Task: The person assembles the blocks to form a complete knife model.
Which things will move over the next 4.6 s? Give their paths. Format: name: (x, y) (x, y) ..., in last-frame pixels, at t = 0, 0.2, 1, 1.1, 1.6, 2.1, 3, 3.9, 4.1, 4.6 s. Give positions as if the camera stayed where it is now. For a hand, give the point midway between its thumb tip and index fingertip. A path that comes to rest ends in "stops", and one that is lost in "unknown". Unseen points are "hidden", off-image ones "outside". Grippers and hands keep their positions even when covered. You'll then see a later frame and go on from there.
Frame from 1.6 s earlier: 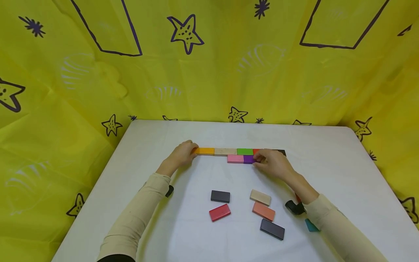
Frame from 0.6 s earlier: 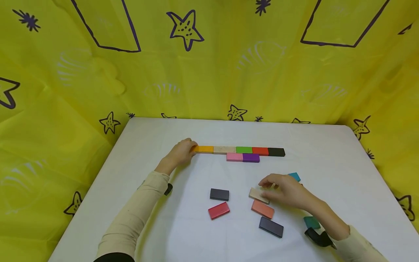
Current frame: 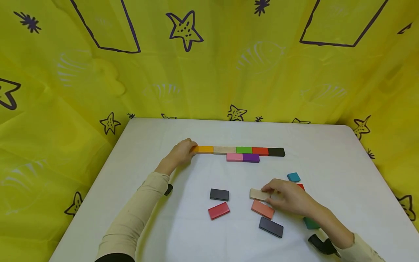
natural wood block: (260, 195) (260, 194) (256, 188) (255, 186) (253, 175) (252, 170) (252, 168) stops
right hand: (267, 197) (268, 197) (265, 190) (264, 188) (261, 176) (260, 172) (260, 172) (258, 169) stops

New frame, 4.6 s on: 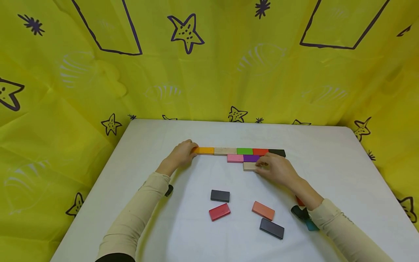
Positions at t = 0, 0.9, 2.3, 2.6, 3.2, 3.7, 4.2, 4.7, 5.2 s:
dark brown-black block: (220, 196) (220, 196) (221, 195) (221, 195) (225, 190) (231, 178) (234, 170) stops
right hand: (259, 169) (253, 174) (228, 197) (228, 197) (233, 191) (239, 180) (242, 171) stops

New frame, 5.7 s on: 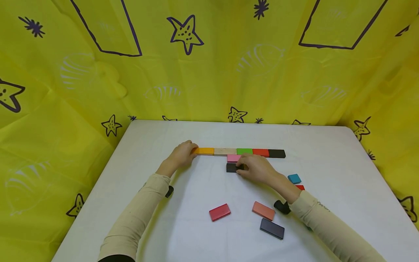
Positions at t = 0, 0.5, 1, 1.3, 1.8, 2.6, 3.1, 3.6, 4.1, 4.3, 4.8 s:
red block: (220, 213) (220, 213) (220, 213) (220, 213) (220, 213) (220, 213) (219, 212) (221, 212) (228, 198) (234, 193) (238, 186)
right hand: (240, 171) (240, 170) (241, 168) (242, 168) (239, 179) (228, 208) (228, 212) (230, 213) (238, 200) (243, 196) (248, 189)

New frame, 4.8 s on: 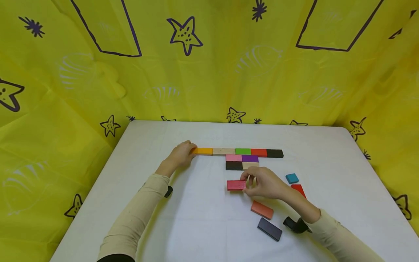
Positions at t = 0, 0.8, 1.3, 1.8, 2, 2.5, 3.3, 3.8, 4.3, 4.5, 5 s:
red block: (236, 186) (236, 179) (236, 176) (236, 176) stops
right hand: (247, 188) (245, 181) (245, 179) (245, 180) (245, 180) (244, 178) (248, 180) (257, 193) (264, 204) (267, 207) (270, 213)

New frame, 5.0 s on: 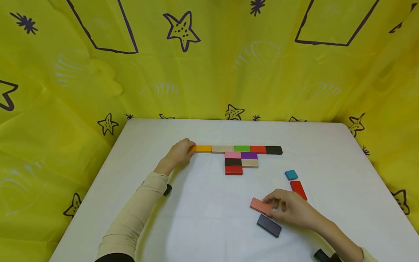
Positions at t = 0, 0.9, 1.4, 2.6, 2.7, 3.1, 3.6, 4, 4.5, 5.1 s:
salmon orange block: (261, 206) (262, 206) (259, 193) (252, 174) (252, 174) (252, 172) stops
right hand: (269, 211) (272, 210) (270, 197) (261, 176) (261, 176) (261, 176) (261, 176) (261, 175) (263, 178) (271, 208)

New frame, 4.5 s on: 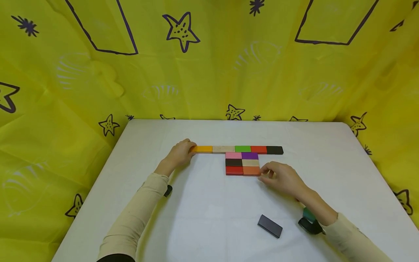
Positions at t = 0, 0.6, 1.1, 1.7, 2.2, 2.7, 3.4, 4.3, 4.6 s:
dark gray block: (270, 226) (270, 226) (270, 226) (269, 226) (268, 222) (269, 207) (270, 174) (269, 162) (268, 161)
right hand: (264, 178) (272, 208) (280, 229) (279, 230) (278, 226) (281, 212) (282, 179) (279, 165) (277, 163)

